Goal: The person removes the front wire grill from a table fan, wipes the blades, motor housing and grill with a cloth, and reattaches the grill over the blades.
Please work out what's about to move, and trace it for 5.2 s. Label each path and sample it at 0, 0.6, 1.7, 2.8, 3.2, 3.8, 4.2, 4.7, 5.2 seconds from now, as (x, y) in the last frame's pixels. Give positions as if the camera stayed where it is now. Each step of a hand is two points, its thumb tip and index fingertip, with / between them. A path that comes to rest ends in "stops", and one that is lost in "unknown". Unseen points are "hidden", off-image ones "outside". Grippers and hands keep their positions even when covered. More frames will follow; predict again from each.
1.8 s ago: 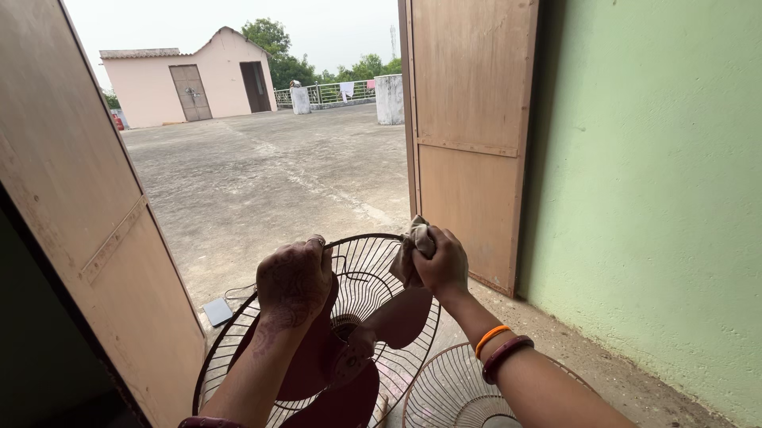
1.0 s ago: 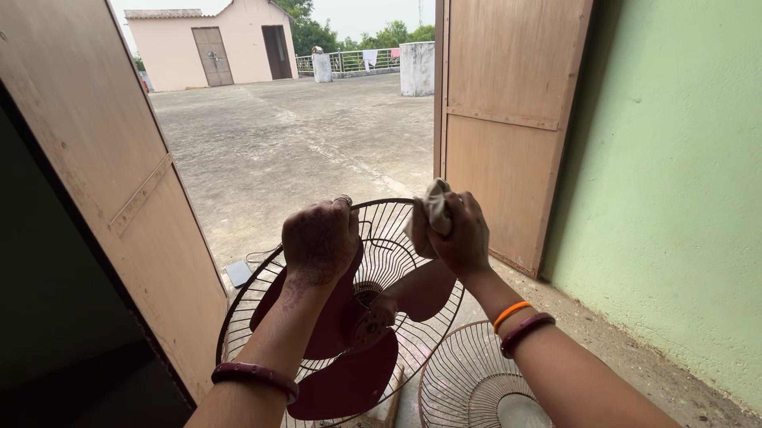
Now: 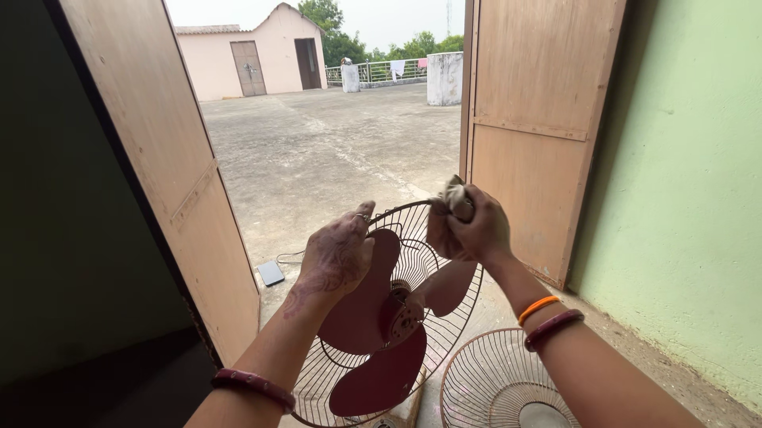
crumpled beige cloth: (450, 212) (367, 223) (389, 216) (404, 216) (432, 212) (401, 211) (430, 206) (378, 219) (459, 218)
left hand: (370, 238)/(367, 198) (362, 245)/(351, 230) (367, 265)/(352, 231) (371, 276)/(351, 230) (367, 270)/(350, 227) (369, 270)/(352, 224) (371, 271)/(354, 231) (372, 266)/(356, 235) (355, 269)/(338, 225)
right hand: (447, 215)/(459, 191) (369, 242)/(369, 212) (382, 224)/(392, 201) (411, 220)/(414, 200) (426, 211)/(438, 196) (400, 220)/(409, 197) (422, 206)/(432, 190) (373, 239)/(384, 205) (461, 219)/(471, 203)

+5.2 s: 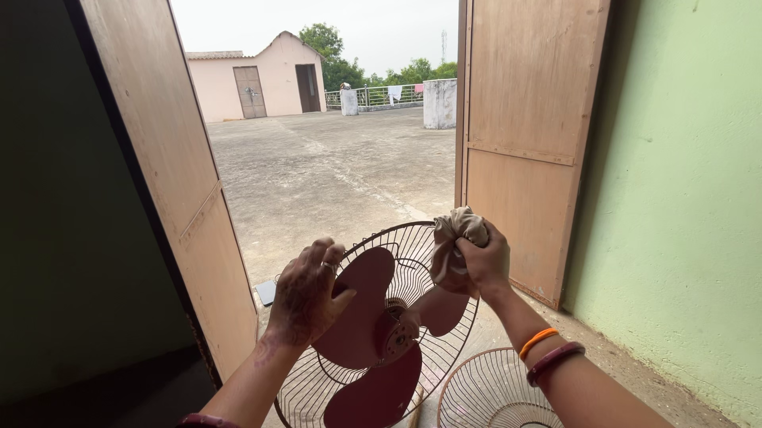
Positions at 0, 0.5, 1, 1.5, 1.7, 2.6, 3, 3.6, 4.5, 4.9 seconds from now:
crumpled beige cloth: (455, 241) (437, 262) (429, 267) (429, 260) (366, 283) (362, 329) (405, 266) (414, 257) (422, 273) (413, 293)
table fan with maroon blades: (389, 328) (387, 327) (392, 332) (391, 338) (384, 339) (384, 336) (388, 337) (387, 335) (389, 338) (387, 346)
left hand: (355, 291)/(340, 249) (328, 324)/(329, 286) (366, 268)/(367, 251) (351, 268)/(360, 256) (346, 272)/(355, 259) (341, 270)/(348, 257) (339, 277)/(346, 262) (342, 274)/(350, 260) stops
right hand: (457, 242)/(467, 227) (440, 263)/(453, 238) (423, 269)/(443, 246) (416, 264)/(428, 241) (367, 301)/(367, 277) (378, 349)/(360, 331) (395, 280)/(401, 258) (403, 270)/(412, 244) (411, 282)/(426, 250) (401, 304)/(420, 275)

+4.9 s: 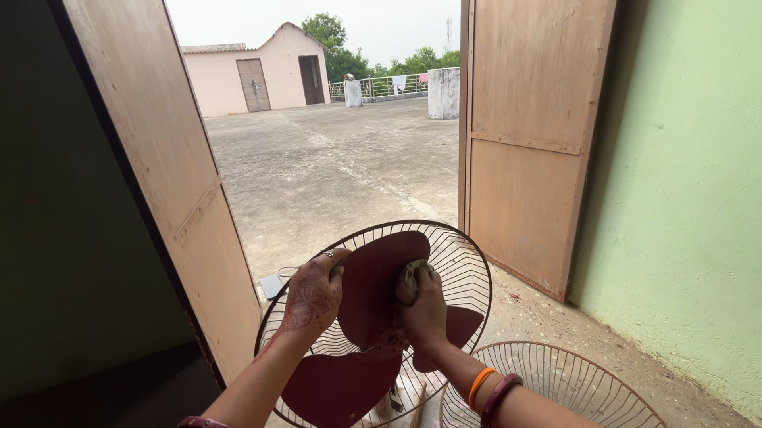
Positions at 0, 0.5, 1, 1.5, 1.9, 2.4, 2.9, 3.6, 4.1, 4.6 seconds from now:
crumpled beige cloth: (410, 283) (433, 211) (329, 253) (434, 228) (355, 236) (376, 227) (432, 242) (440, 249) (380, 278) (398, 284)
table fan with maroon blades: (382, 335) (377, 332) (384, 320) (388, 319) (385, 321) (385, 321) (389, 325) (394, 321) (381, 326) (380, 328)
left hand: (340, 264)/(348, 251) (375, 245)/(373, 226) (324, 262)/(331, 256) (316, 264)/(331, 239) (316, 265)/(331, 248) (319, 265)/(334, 238) (324, 269)/(331, 244) (361, 308)/(336, 275) (365, 263)/(369, 258) (350, 269)/(352, 258)
right hand: (398, 293)/(417, 264) (429, 221)/(452, 191) (330, 270)/(328, 240) (432, 228)/(449, 201) (347, 250)/(349, 226) (374, 235)/(380, 218) (438, 233)/(447, 220) (432, 254)/(452, 238) (375, 289)/(381, 266) (400, 301)/(397, 277)

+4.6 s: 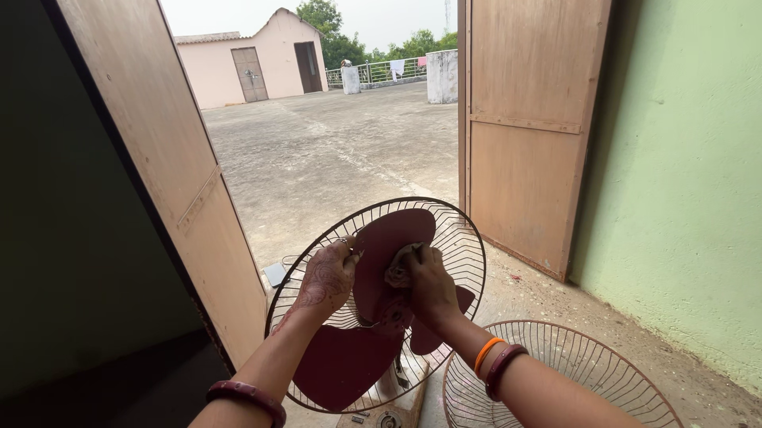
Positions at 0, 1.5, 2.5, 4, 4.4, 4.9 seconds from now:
crumpled beige cloth: (401, 267) (421, 245) (415, 259) (401, 237) (382, 254) (353, 302)
left hand: (353, 254)/(356, 243) (351, 258)/(355, 240) (360, 256)/(363, 247) (348, 259)/(351, 243) (346, 252)/(352, 242) (338, 249)/(343, 238)
right hand: (404, 284)/(400, 261) (414, 253)/(428, 225) (411, 265)/(421, 248) (393, 242)/(405, 225) (377, 258)/(380, 240) (354, 318)/(352, 280)

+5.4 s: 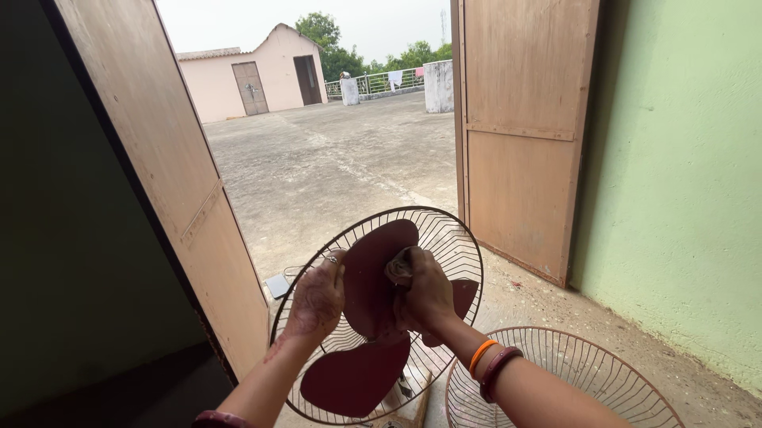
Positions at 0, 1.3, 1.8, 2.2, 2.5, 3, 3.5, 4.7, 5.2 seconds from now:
crumpled beige cloth: (400, 271) (387, 223) (425, 225) (369, 223) (375, 227) (384, 238) (418, 220) (393, 223) (366, 275)
table fan with maroon blades: (386, 319) (395, 313) (399, 310) (395, 311) (398, 311) (396, 312) (397, 312) (399, 307) (394, 314)
left hand: (342, 268)/(342, 252) (336, 262)/(336, 246) (340, 259)/(339, 243) (337, 263)/(333, 258) (335, 263)/(336, 248) (344, 264)/(335, 248) (350, 267)/(336, 243) (372, 295)/(351, 258) (334, 297)/(337, 261)
right hand: (402, 280)/(409, 253) (379, 230)/(383, 216) (424, 214)/(434, 202) (366, 231)/(373, 217) (372, 228)/(379, 220) (381, 254)/(385, 228) (405, 220)/(418, 209) (389, 226)/(396, 213) (356, 289)/(367, 269)

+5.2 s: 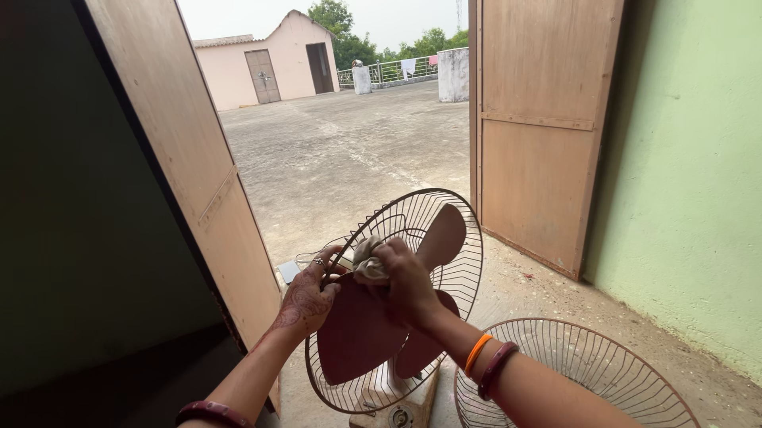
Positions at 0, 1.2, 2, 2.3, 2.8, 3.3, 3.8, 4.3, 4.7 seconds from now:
crumpled beige cloth: (370, 263) (366, 343) (382, 274) (365, 272) (371, 244) (363, 289) (443, 210) (368, 264) (397, 265)
left hand: (338, 284)/(341, 248) (331, 279)/(327, 256) (336, 276)/(330, 254) (335, 278)/(328, 254) (330, 281)/(327, 253) (317, 289)/(323, 254) (346, 294)/(328, 263) (353, 288)/(332, 261) (362, 277)/(327, 266)
right hand: (359, 276)/(371, 256) (378, 362)/(363, 350) (375, 264)/(374, 258) (363, 279)/(361, 252) (368, 244)/(378, 235) (367, 312)/(351, 287) (457, 197)/(467, 190) (364, 286)/(378, 252) (392, 271)/(408, 243)

